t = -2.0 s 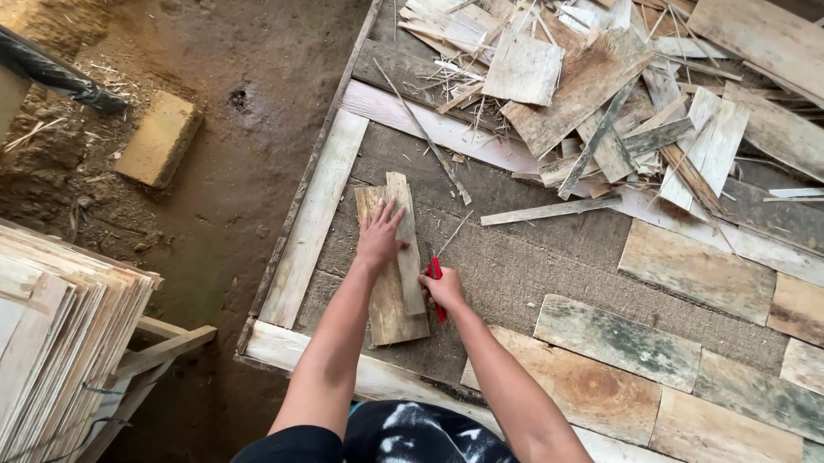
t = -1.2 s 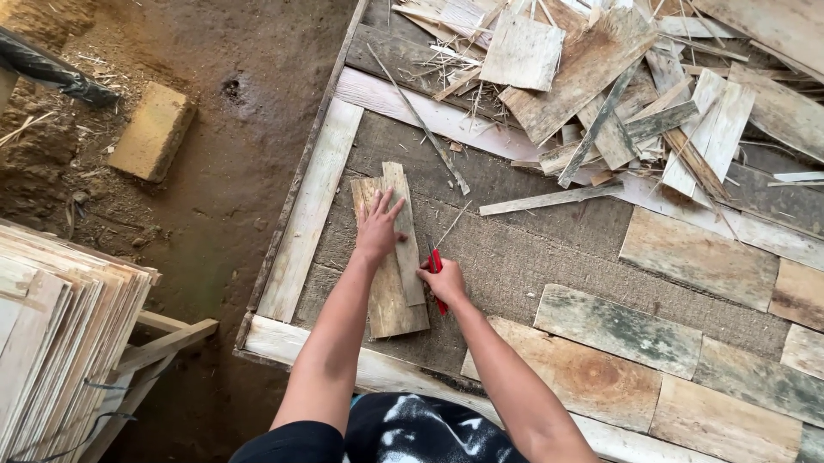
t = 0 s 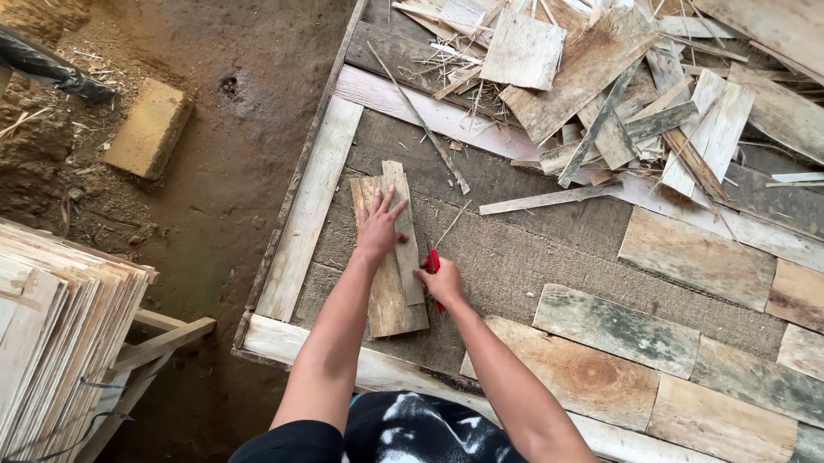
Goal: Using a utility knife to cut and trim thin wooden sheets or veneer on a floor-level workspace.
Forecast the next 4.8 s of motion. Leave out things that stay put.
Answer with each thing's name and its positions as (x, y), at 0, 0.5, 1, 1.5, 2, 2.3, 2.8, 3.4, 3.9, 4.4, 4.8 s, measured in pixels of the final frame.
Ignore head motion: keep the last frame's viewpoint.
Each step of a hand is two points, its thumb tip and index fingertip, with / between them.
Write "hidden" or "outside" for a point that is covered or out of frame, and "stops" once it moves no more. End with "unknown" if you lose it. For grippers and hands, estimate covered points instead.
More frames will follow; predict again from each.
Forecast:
red utility knife: (435, 274) (434, 274) (436, 223) (415, 188) (413, 191) (416, 200) (414, 216) (419, 243) (423, 246) (421, 259) (432, 260)
left hand: (406, 240)/(406, 204) (406, 239)/(405, 203) (406, 239)/(402, 196) (394, 226)/(403, 196) (404, 238)/(403, 199) (406, 240)/(403, 198) (400, 237)/(401, 198) (401, 237)/(400, 195) (404, 241)/(405, 211) (405, 249)/(403, 211) (404, 250)/(405, 222)
right hand: (416, 273)/(420, 267) (415, 273)/(420, 268) (427, 218)/(429, 222) (405, 196)/(412, 200) (396, 199)/(412, 201) (402, 210)/(413, 212) (403, 222)/(414, 222) (408, 253)/(415, 255) (416, 248)/(421, 257) (413, 264)/(420, 264) (422, 257)/(426, 274)

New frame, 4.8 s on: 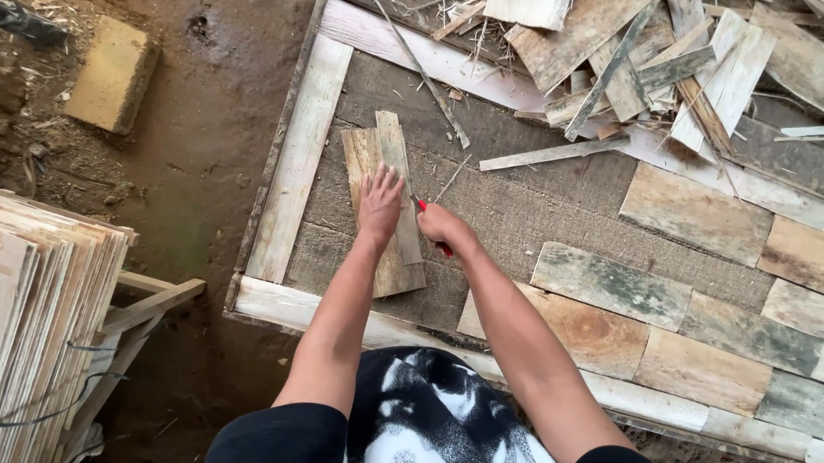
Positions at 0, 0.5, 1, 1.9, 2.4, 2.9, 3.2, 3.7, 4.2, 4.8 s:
red utility knife: (431, 221) (422, 223) (425, 243) (427, 255) (433, 274) (445, 283) (424, 247) (431, 243) (490, 248) (530, 258)
wide rectangular veneer sheet: (382, 212) (380, 213) (381, 212) (381, 210) (381, 210) (383, 212) (383, 215) (387, 218) (415, 221) (473, 265)
narrow wooden guide strip: (400, 186) (397, 186) (396, 187) (397, 184) (396, 182) (397, 184) (401, 186) (402, 190) (468, 175) (468, 175)
left hand: (402, 210)/(403, 181) (404, 225)/(401, 181) (403, 221)/(404, 190) (411, 235)/(406, 194) (411, 235)/(406, 194) (409, 230)/(398, 196) (377, 229)/(353, 210) (372, 216)/(367, 215) (385, 221)/(385, 214) (477, 250)/(460, 226)
right hand: (421, 218)/(425, 236) (409, 228)/(416, 231) (413, 255)/(420, 252) (420, 260)/(427, 256) (425, 286)/(429, 284) (434, 288)/(439, 295) (401, 259)/(424, 248) (414, 253)/(424, 250) (475, 226)/(475, 228) (515, 244)/(515, 249)

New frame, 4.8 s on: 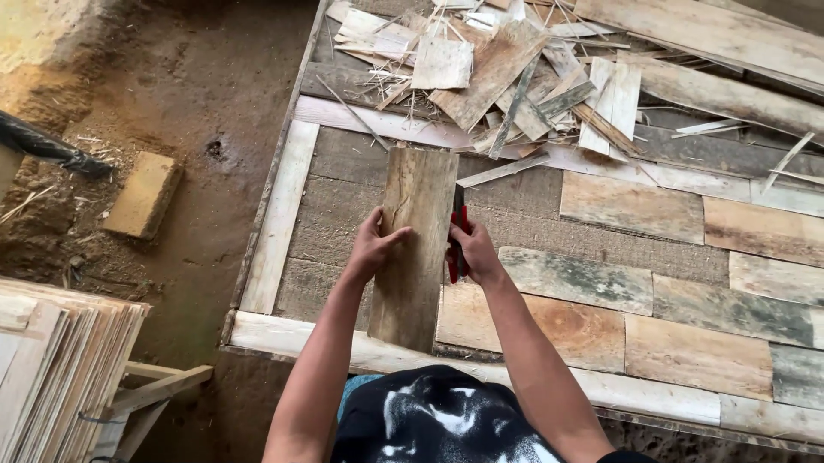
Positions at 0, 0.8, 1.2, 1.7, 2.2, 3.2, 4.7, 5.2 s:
red utility knife: (458, 234) (454, 257) (467, 280) (504, 282) (478, 286) (400, 271) (407, 259) (387, 200)
wide rectangular veneer sheet: (413, 247) (377, 228) (393, 222) (417, 256) (397, 237) (365, 224) (355, 219) (358, 223)
left hand: (412, 231)/(396, 217) (373, 209)/(354, 207) (378, 215)/(360, 211) (362, 219)/(349, 210) (326, 189)/(328, 195) (343, 224)/(345, 222) (374, 237)/(368, 205) (374, 245)/(370, 208)
right hand: (443, 224)/(445, 229) (432, 252)/(433, 255) (450, 267)/(459, 265) (482, 270)/(495, 272) (457, 273)/(468, 273) (378, 272)/(387, 266) (390, 253)/(394, 256) (372, 199)/(383, 206)

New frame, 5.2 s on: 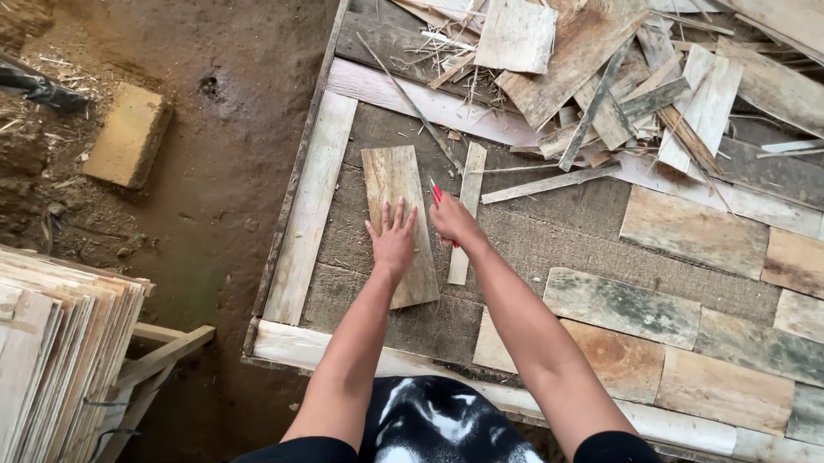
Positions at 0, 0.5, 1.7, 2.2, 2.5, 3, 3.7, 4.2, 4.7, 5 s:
red utility knife: (443, 212) (427, 189) (440, 268) (442, 270) (442, 269) (441, 275) (443, 281) (442, 292) (445, 299) (444, 308)
left hand: (417, 253)/(416, 211) (417, 253)/(416, 212) (416, 248)/(415, 208) (422, 256)/(421, 221) (422, 255)/(421, 222) (420, 253)/(420, 220) (420, 263)/(422, 233) stops
right hand: (428, 213)/(436, 216) (416, 197)/(428, 193) (428, 277)/(437, 273) (434, 271)/(436, 289) (435, 270)/(435, 283) (434, 281)/(436, 289) (435, 288)/(436, 303) (435, 304)/(438, 306) (440, 309)/(441, 314) (442, 319)/(440, 324)

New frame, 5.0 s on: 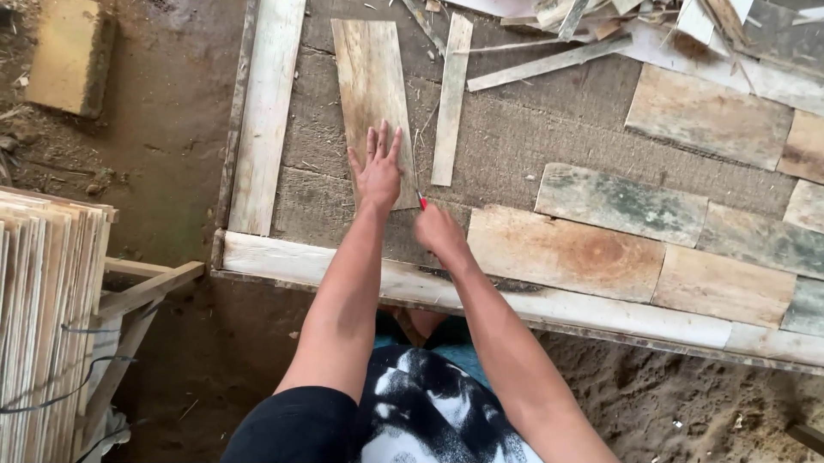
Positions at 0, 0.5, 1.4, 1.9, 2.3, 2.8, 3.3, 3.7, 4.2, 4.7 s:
red utility knife: (426, 212) (426, 225) (426, 202) (450, 178) (428, 181) (406, 174) (416, 145) (407, 88) (391, 28) (391, 34)
wide rectangular veneer sheet: (375, 116) (375, 115) (378, 122) (350, 100) (351, 122) (355, 120) (357, 107) (358, 116) (357, 109) (365, 114)
left hand: (403, 172)/(399, 129) (403, 170)/(400, 128) (348, 147)/(338, 128) (363, 121)/(356, 106) (351, 135)/(347, 104) (355, 147)/(339, 100) (366, 114)/(365, 58) (372, 103)/(373, 50) (370, 102)/(370, 30) (375, 101)/(372, 35)
right hand: (423, 223)/(423, 231) (420, 240)/(421, 241) (413, 206)/(425, 201) (432, 181)/(437, 187) (411, 171)/(411, 172) (386, 169)/(390, 165) (399, 137)/(401, 137) (399, 69)/(402, 88) (380, 32)/(388, 46) (384, 37)/(391, 47)

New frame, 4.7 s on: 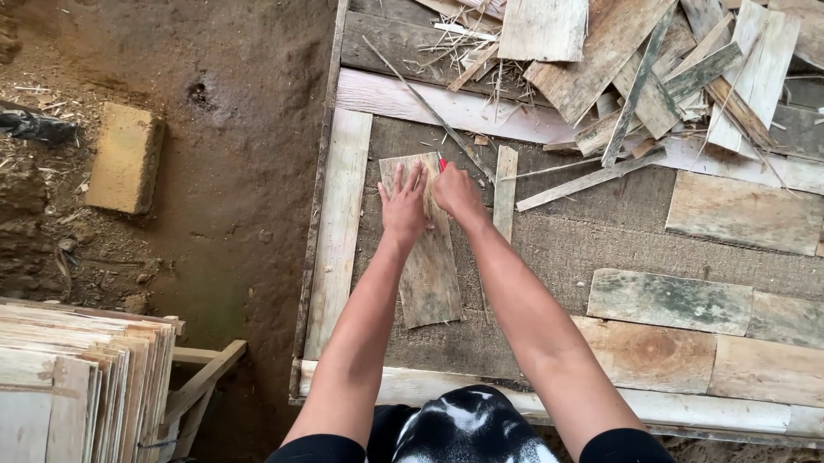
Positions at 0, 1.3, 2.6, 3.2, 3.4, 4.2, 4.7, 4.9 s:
red utility knife: (445, 176) (443, 185) (448, 222) (450, 226) (448, 235) (451, 255) (453, 259) (453, 266)
left hand: (430, 228)/(425, 172) (430, 230)/(424, 171) (428, 224)/(423, 171) (430, 228)/(430, 190) (429, 227)/(429, 188) (432, 243)/(431, 206) (434, 265)/(434, 227) (434, 265)/(433, 227)
right hand: (441, 182)/(444, 184) (422, 192)/(443, 191) (439, 234)/(445, 230) (445, 238)/(448, 233) (442, 251)/(446, 246) (442, 266)/(450, 257) (437, 273)/(447, 266) (431, 279)/(447, 273)

